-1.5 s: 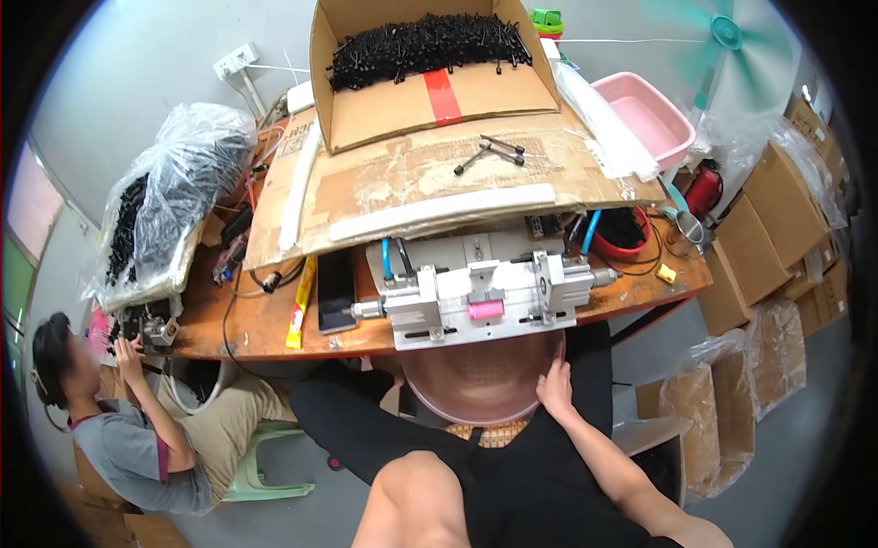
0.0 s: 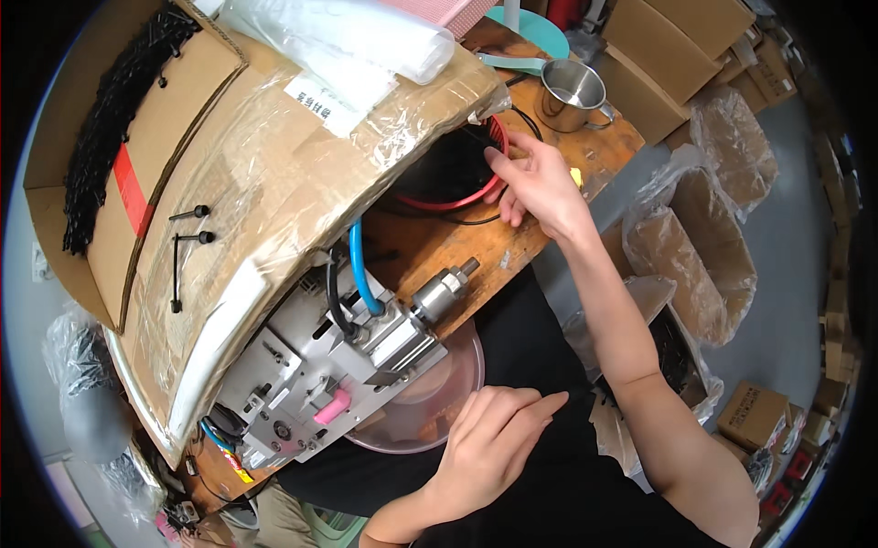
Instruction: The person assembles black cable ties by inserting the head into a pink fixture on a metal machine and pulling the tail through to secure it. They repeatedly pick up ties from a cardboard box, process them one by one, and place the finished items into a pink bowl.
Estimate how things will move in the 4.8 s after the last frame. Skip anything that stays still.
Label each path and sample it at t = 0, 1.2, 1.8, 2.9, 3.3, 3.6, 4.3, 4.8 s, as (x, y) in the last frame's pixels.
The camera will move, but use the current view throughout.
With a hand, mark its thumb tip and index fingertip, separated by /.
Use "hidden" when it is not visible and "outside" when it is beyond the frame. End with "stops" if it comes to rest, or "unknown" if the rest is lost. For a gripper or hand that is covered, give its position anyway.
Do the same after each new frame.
red plastic basket of black wands: (450, 164) (498, 167) (504, 174) (550, 218) (485, 155) (484, 148) stops
black wand with brush tip: hidden hidden hidden hidden hidden hidden (423, 272) (472, 368)
left hand: (536, 417)/(557, 397) (505, 339)/(512, 312) (495, 319)/(493, 309) (595, 341)/(615, 314) (485, 264)/(438, 235) (469, 259)/(429, 233) (493, 334)/(493, 307) (498, 427)/(514, 409)
right hand: (487, 151)/(491, 140) (540, 165)/(530, 152) (566, 169)/(550, 159) (610, 213)/(591, 198) (538, 140)/(524, 132) (532, 130)/(533, 122) (421, 223)/(390, 199) (407, 218)/(388, 211)

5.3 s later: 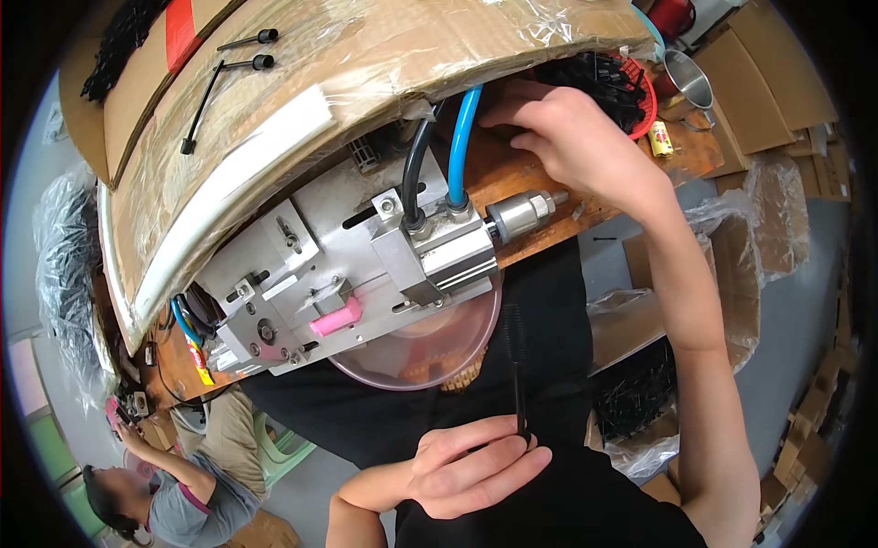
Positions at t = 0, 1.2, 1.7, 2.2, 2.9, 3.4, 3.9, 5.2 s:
black wand with brush tip: (519, 377) (458, 370) (448, 366) (454, 348) (456, 347) (444, 351) (425, 343) (359, 306)
short black wand stem: hidden (560, 122) (689, 259) (706, 264) (691, 309) (687, 341) (656, 358) outside
left hand: (518, 440)/(543, 448) (504, 452)/(498, 472) (487, 430)/(481, 461) (487, 414)/(483, 442) (494, 417)/(479, 433) (483, 416)/(467, 434) (467, 410)/(454, 430) (416, 394)/(398, 417)
right hand: (521, 140)/(493, 121) (563, 150)/(560, 99) (654, 322)/(635, 258) (678, 332)/(653, 283) (639, 385)/(663, 326) (634, 380)/(626, 358) (586, 397)/(604, 360) outside

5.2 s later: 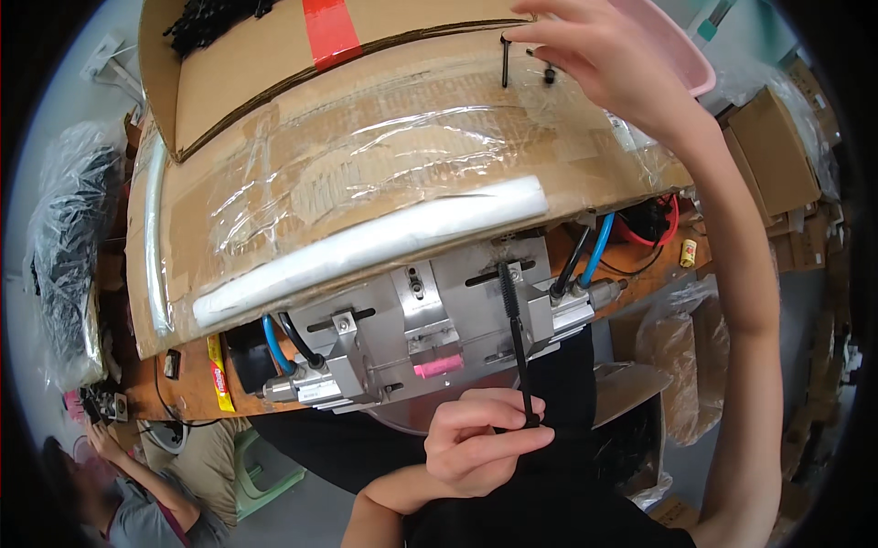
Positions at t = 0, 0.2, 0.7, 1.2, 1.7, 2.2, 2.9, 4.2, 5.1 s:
open cardboard box with red tape: (316, 34) (316, 34) (316, 34) (316, 34) (316, 34) (316, 34) (316, 34) outside (322, 7)
black wand with brush tip: (520, 349) (527, 376) (524, 437) (504, 455) (475, 431) (438, 340) (451, 370) hidden hidden
short black wand stem: (584, 72) (564, 48) (564, 48) (564, 48) (564, 48) (564, 48) (564, 48) (564, 48) (565, 39)
black wand with brush tip: (505, 63) (505, 63) (505, 63) (505, 63) (505, 63) (505, 63) (505, 63) (505, 63) (443, 117)
left hand: (532, 422)/(547, 432) (535, 450)/(544, 464) (509, 479)/(514, 489) (487, 497)/(474, 507) (481, 455)/(465, 444) (437, 407)/(441, 356) (468, 450)/(467, 410) (176, 69)/(168, 73) (437, 147)/(475, 92)
right hand: (543, 57)/(534, 55) (552, 240)/(513, 252) (534, 421)/(526, 399) (493, 504)/(481, 483) (491, 415)/(493, 397) (574, 355)/(564, 344) (498, 416)/(504, 412) outside (585, 96)/(580, 84)

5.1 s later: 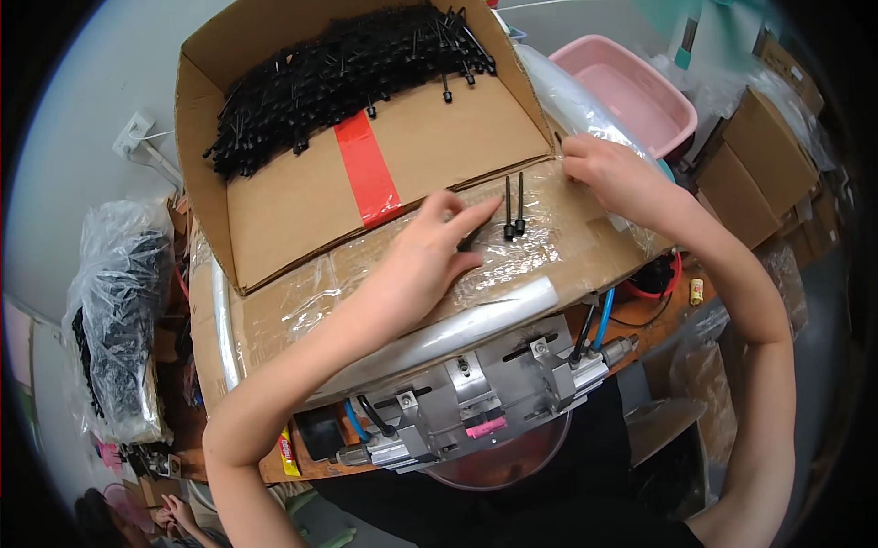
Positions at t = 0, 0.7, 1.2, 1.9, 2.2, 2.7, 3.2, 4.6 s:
short black wand stem: (508, 210) (586, 168) hidden hidden hidden hidden hidden hidden
short black wand stem: (520, 205) (591, 174) hidden hidden hidden hidden hidden hidden
roll of clear plastic bags: (583, 110) (590, 132) (591, 135) (624, 138) stops
bunch of black wands: (274, 116) (274, 116) (274, 116) (271, 126) (274, 134) (272, 168) (306, 194) (296, 238)
left hand: (471, 257)/(495, 209) (579, 175)/(575, 164) (517, 175)/(522, 142) (264, 104)/(253, 118) (272, 103)/(264, 110) (266, 132)/(252, 134) (298, 163)/(280, 179) (544, 458)/(533, 448)
right hand: (583, 186)/(578, 176) (628, 191)/(633, 167) (635, 178)/(635, 150) (279, 132)/(289, 110) (280, 146)/(289, 115) (296, 173)/(280, 148) (342, 226)/(318, 194) (352, 261)/(317, 242)

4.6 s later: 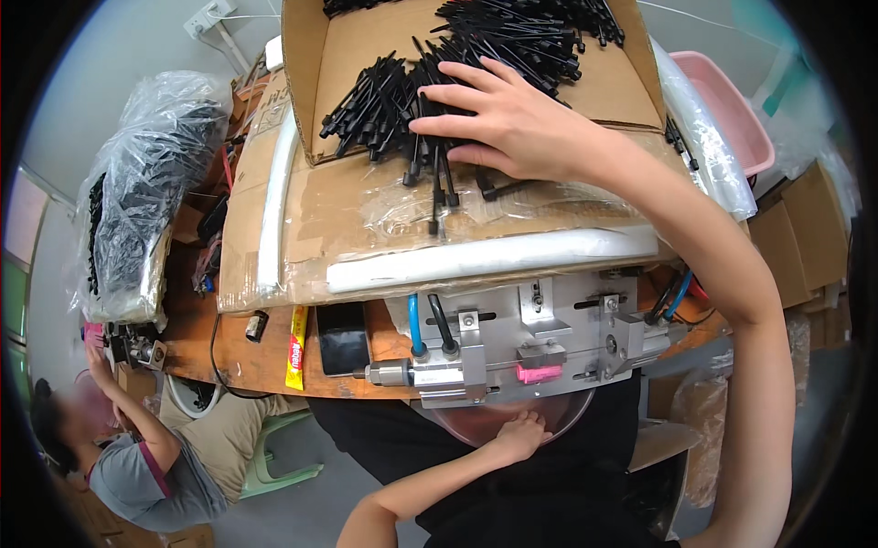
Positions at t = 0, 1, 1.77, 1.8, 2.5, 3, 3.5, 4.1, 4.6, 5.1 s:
translucent pink bowl: (510, 416) (526, 426) stops
bunch of black wands: (401, 110) (425, 148) stops
black wand with brush tip: (435, 192) (435, 209) (496, 360) (517, 366) (533, 351) (516, 420) hidden hidden hidden hidden
black wand with brush tip: hidden (509, 151) (762, 202) (761, 216) (645, 373) (539, 364) (547, 424) hidden hidden hidden
black wand with brush tip: hidden hidden hidden hidden hidden hidden hidden hidden (486, 199) (519, 298)
left hand: (550, 437)/(540, 424) (433, 264)/(446, 236) (485, 417)/(496, 380) (499, 421)/(512, 384) (520, 415)/(536, 365) (495, 448)/(505, 402) (486, 228)/(491, 197) (475, 222)/(471, 210) (460, 234)/(470, 213) (380, 41)/(390, 34)
right hand: (452, 155)/(419, 124) (546, 177)/(542, 163) (795, 223)/(765, 179) (793, 244)/(765, 197) (619, 398)/(647, 361) (539, 409)/(541, 370) (538, 198)/(517, 187) (544, 194)/(541, 186) (554, 200)/(562, 189) (652, 88)/(643, 73)

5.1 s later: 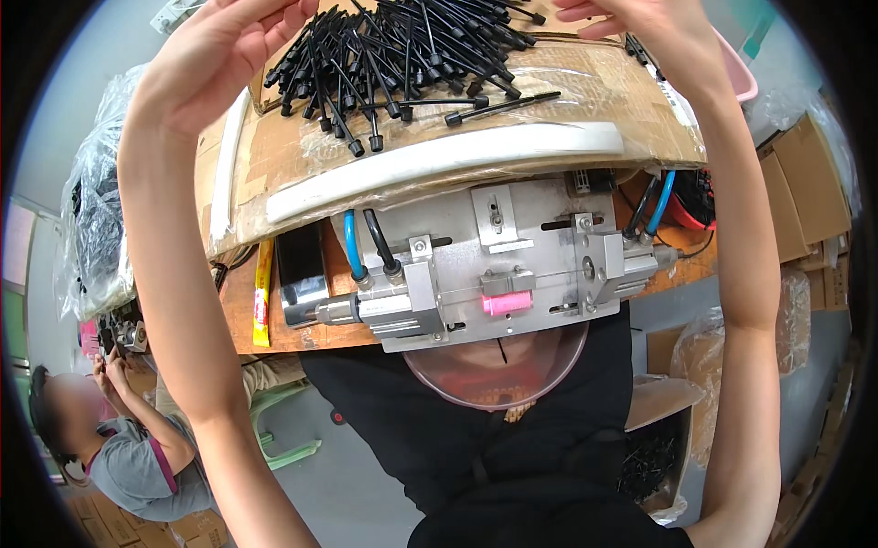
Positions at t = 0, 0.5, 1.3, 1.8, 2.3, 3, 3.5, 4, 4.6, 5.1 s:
black wand with brush tip: (468, 209) (505, 292) (505, 285) (495, 366) hidden hidden hidden hidden hidden hidden
black wand with brush tip: hidden hidden (687, 175) (528, 302) hidden hidden hidden hidden hidden hidden
black wand with brush tip: hidden hidden hidden hidden (310, 52) (317, 91) (505, 283) (515, 299) hidden hidden
black wand with brush tip: hidden hidden hidden hidden hidden (498, 106) (752, 108) (551, 304) (507, 299) (507, 299)
black wand with brush tip: hidden hidden hidden hidden hidden hidden hidden hidden (515, 107) (472, 124)
left hand: outside (497, 366)/(507, 309) (497, 357)/(508, 292) (400, 103)/(402, 74) (301, 60)/(320, 48) (337, 156)/(317, 90) (500, 353)/(507, 298) (496, 249)/(506, 191) (472, 106)/(477, 98) (461, 136)/(489, 118)
right hand: outside (723, 32)/(702, 20) (672, 228)/(682, 166) (527, 336)/(536, 291) (594, 66)/(588, 52) (539, 92)/(534, 87) (774, 128)/(754, 92) (546, 357)/(550, 311) (555, 299)/(543, 260) (505, 100)/(514, 85)

